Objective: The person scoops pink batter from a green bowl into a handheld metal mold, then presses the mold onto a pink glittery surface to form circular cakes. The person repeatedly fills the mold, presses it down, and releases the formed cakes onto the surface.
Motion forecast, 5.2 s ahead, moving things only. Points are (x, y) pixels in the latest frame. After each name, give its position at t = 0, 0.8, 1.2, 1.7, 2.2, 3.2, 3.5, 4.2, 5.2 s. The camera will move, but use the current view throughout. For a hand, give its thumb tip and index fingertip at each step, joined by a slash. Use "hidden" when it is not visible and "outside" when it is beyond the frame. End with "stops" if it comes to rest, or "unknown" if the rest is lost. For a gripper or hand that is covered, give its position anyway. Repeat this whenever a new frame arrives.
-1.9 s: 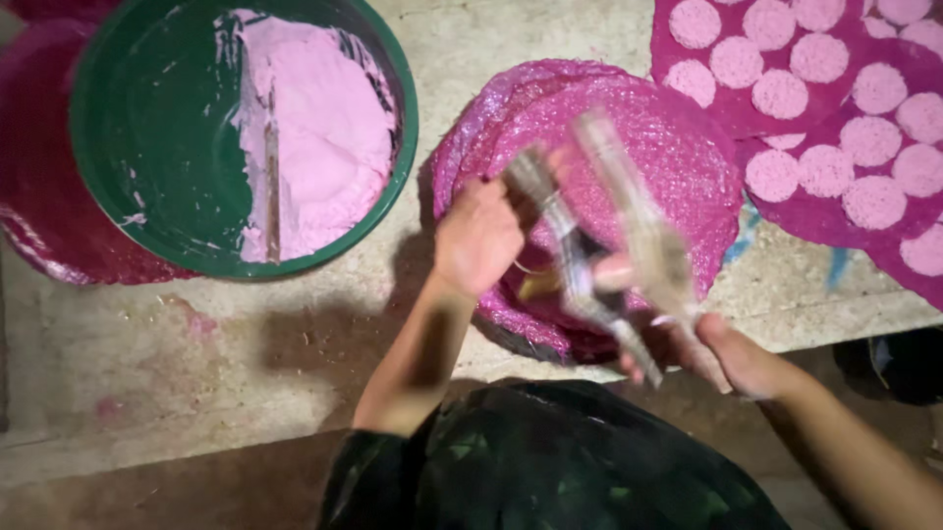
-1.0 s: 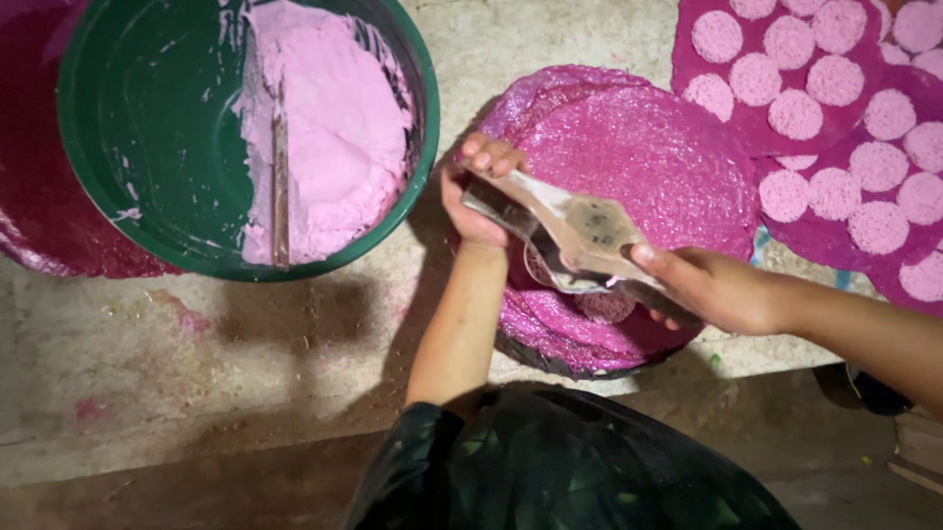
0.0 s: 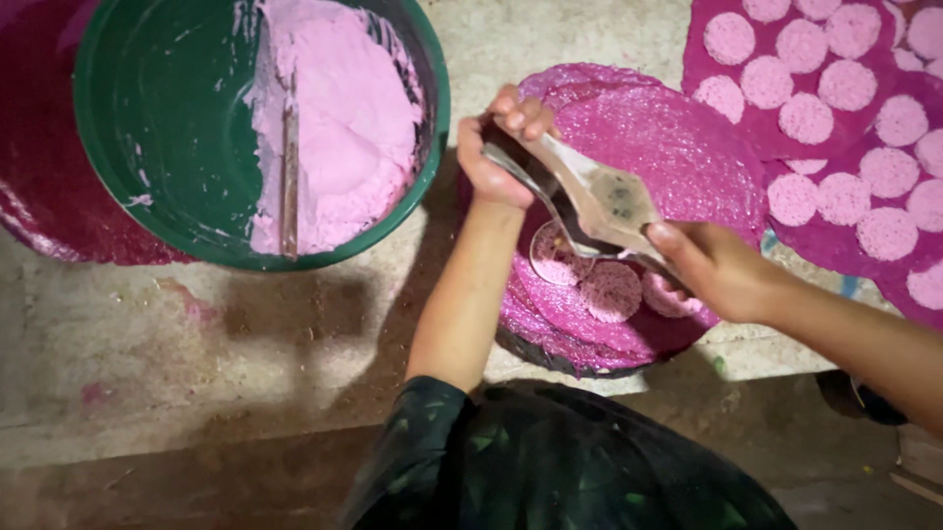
metal hand press with brass nozzle: (604, 209) (735, 246) (759, 282) (768, 284) (746, 272) (762, 273) (750, 262) (736, 247) (564, 153)
white ring mold: (561, 253) (570, 247) (570, 249) (566, 252) (561, 186) (524, 127) (350, 149) (558, 170) (546, 174)
left hand: (477, 120)/(501, 118) (563, 292)/(573, 263) (568, 280)/(569, 273) (558, 288)/(559, 204) (563, 206)/(552, 134) (493, 180)/(494, 165) (404, 199)/(399, 189) (533, 202)/(550, 189) (426, 79)/(452, 105)
right hand: (652, 226)/(666, 285) (785, 324)/(709, 259) (805, 361)/(730, 307) (810, 363)/(734, 309) (793, 341)/(719, 302) (804, 352)/(734, 303) (795, 338)/(721, 306) (781, 315)/(707, 286) (608, 148)/(635, 192)

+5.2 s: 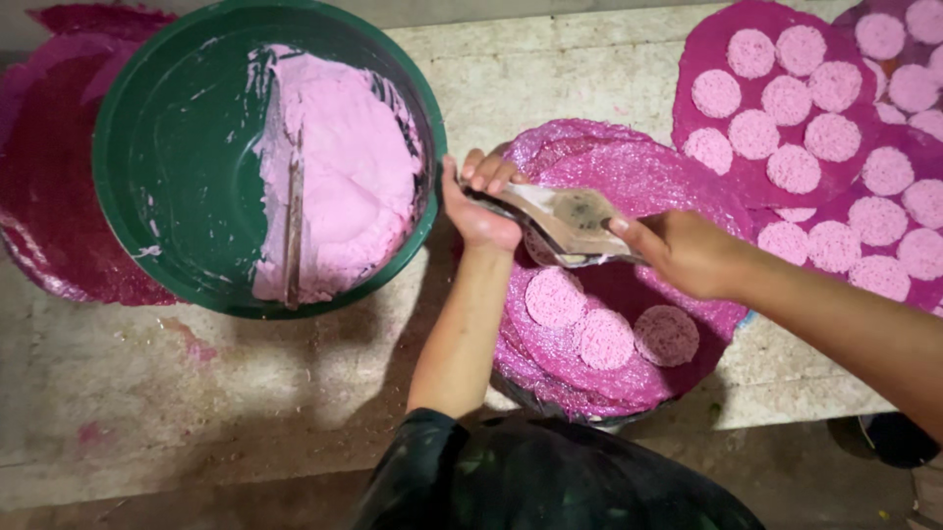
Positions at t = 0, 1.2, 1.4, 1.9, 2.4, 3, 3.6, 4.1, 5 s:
metal hand press with brass nozzle: (572, 225) (576, 199) (597, 199) (808, 276) (829, 306) (847, 320) (717, 376) outside (38, 244)
white ring mold: (548, 243) (548, 243) (548, 243) (560, 235) (557, 233) (551, 226) (609, 189) stops
long flat spatula: (293, 228) (293, 228) (293, 228) (293, 228) (293, 228) (293, 228) (293, 228) (293, 228) (262, 222)
left hand: (445, 154)/(468, 178) (456, 110)/(482, 135) (486, 142)/(524, 141) (575, 270)/(552, 195) (556, 280)/(575, 251) (571, 260)/(546, 192) (678, 379)/(735, 339) (468, 526)/(476, 517) (105, 285)/(115, 264)
right hand: (614, 224)/(639, 264) (621, 202)/(627, 231) (656, 222)/(637, 248) (837, 360)/(750, 324) (849, 378)/(765, 342) (866, 391)/(780, 345) (738, 457)/(751, 399) outside (239, 202)/(301, 205)

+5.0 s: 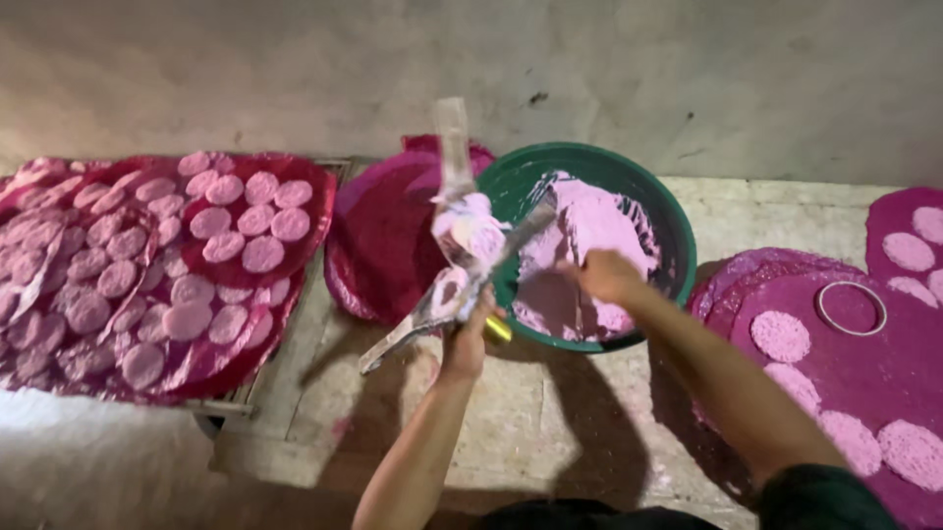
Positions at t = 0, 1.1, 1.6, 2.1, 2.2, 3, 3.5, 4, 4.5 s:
metal hand press with brass nozzle: (460, 265) (437, 198) (442, 201) (438, 194) (419, 189) (502, 305) (509, 315) (512, 316) (487, 313)
long flat spatula: (576, 280) (544, 243) (583, 220) (559, 227) (584, 219) (648, 280) (668, 273) (667, 324) (684, 302)
left hand: (489, 299)/(492, 288) (460, 222)/(453, 210) (464, 225)/(461, 216) (459, 219)/(452, 206) (444, 208)/(435, 200) (527, 316)/(518, 271) (522, 309)/(518, 288) (519, 322)/(509, 284) (494, 315)/(491, 303)
right hand: (559, 265)/(590, 277) (550, 255)/(539, 243) (593, 228)/(586, 220) (568, 235)/(560, 229) (593, 232)/(575, 220) (562, 323)/(548, 310) (595, 316)/(566, 305) (576, 345)/(569, 329) (628, 328)/(590, 305)

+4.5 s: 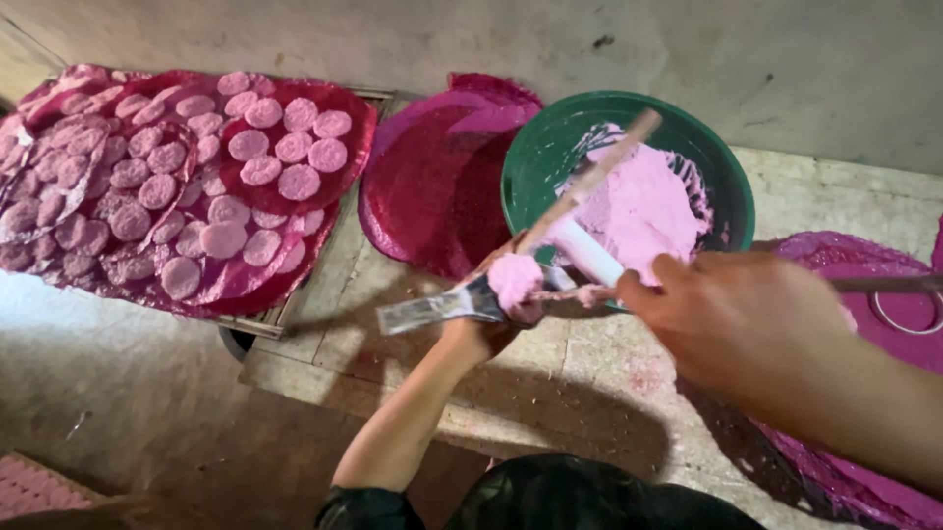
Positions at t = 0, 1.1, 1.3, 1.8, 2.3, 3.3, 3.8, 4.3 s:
metal hand press with brass nozzle: (516, 280) (469, 286) (488, 286) (437, 258) (466, 253) (765, 411) outside outside
long flat spatula: (737, 289) (655, 276) (687, 285) (584, 271) (573, 275) (576, 245) stops
stack of glittery pink mats on a round tray: (869, 361) (869, 361) (869, 361) (869, 361) (869, 361) (869, 361) (869, 361) (826, 371)
left hand: (523, 283)/(521, 270) (470, 282)/(459, 245) (496, 288)/(470, 229) (467, 274)/(445, 230) (480, 260)/(466, 217) (706, 443)/(704, 405) outside (841, 267)/(814, 222)
right hand: (675, 310)/(634, 282) (698, 310)/(653, 276) (618, 312)/(578, 275) (620, 294)/(574, 249) (584, 298)/(567, 267) outside outside outside

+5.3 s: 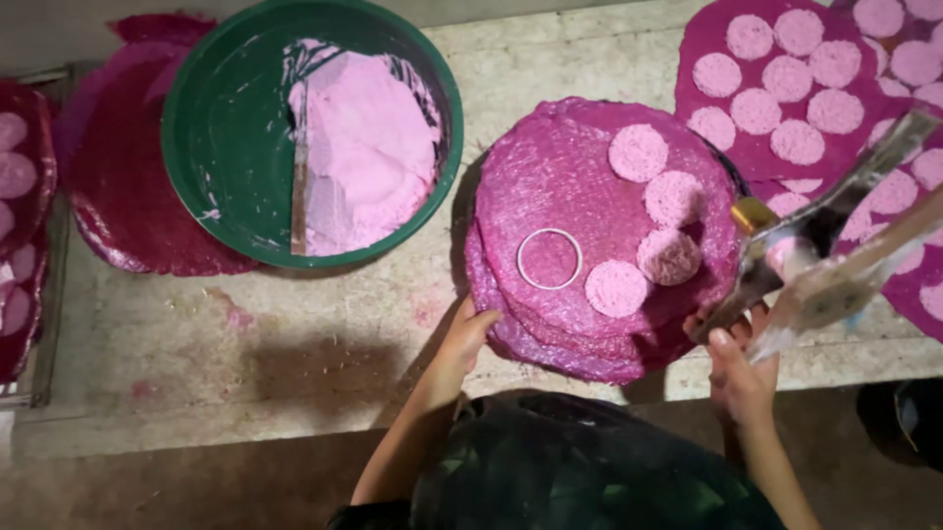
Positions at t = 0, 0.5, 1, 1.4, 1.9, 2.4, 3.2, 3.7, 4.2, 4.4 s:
metal hand press with brass nozzle: (803, 272) (797, 280) (798, 277) (703, 262) (601, 266) (564, 265) (568, 259) (567, 247) (708, 260) (748, 274)
white ring mold: (550, 259) (550, 259) (528, 276) (530, 284) (541, 288) (541, 288) (541, 288) (541, 288) (552, 289) (549, 289)
stack of glittery pink mats on a round tray: (604, 240) (579, 255) stops
left hand: (499, 315)/(500, 281) (475, 331)/(475, 296) (514, 321)/(519, 292) (538, 311)/(531, 256) (463, 177)/(491, 175) (439, 197)/(457, 203) (451, 183)/(468, 191) (448, 172)/(464, 177) (550, 330)/(538, 239) (556, 327)/(540, 241)
right hand: (718, 337)/(738, 293) (717, 350)/(741, 305) (714, 352)/(738, 310) (692, 346)/(662, 313) (662, 269)/(655, 322) (607, 268)/(633, 328) (607, 261)/(633, 311) (607, 254)/(618, 273) (758, 329)/(678, 298) (793, 344)/(703, 282)

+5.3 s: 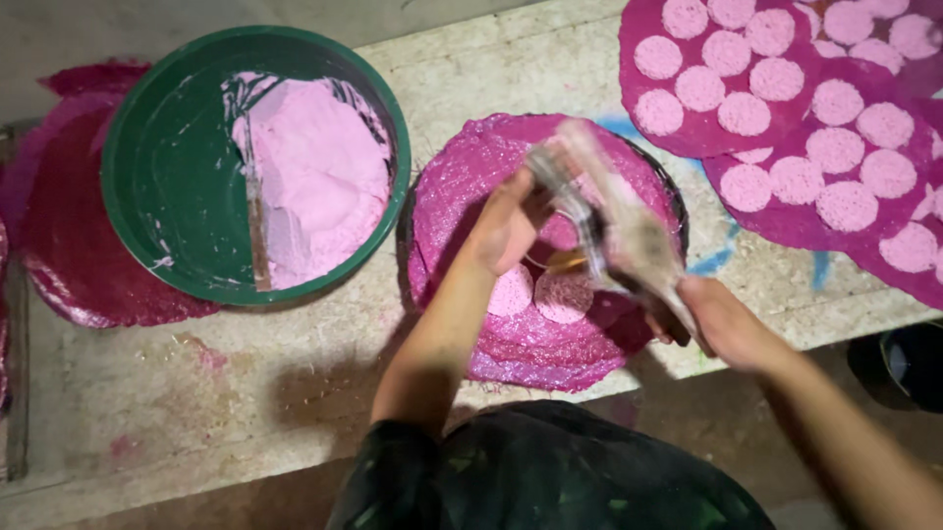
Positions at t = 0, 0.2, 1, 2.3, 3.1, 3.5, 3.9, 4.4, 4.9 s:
metal hand press with brass nozzle: (619, 243) (588, 233) (560, 205) outside (54, 294) (70, 274) (29, 186) outside (58, 312)
long flat spatula: (256, 224) (256, 224) (256, 224) (256, 224) (260, 239) (313, 109) (309, 131) (249, 151) (237, 181)
left hand: (527, 171)/(562, 157) (477, 144)/(501, 159) (462, 136)/(473, 157) outside/(384, 514) (113, 317)/(120, 299) (119, 283)/(113, 267) (87, 203)/(79, 190) outside (80, 332)/(29, 271)
right hand: (678, 275)/(656, 324) (639, 232)/(645, 292) (596, 213)/(614, 227) outside (199, 245)/(225, 223) (314, 135)/(304, 113) (316, 155)/(292, 137) (232, 173)/(200, 160) (173, 256)/(158, 237)

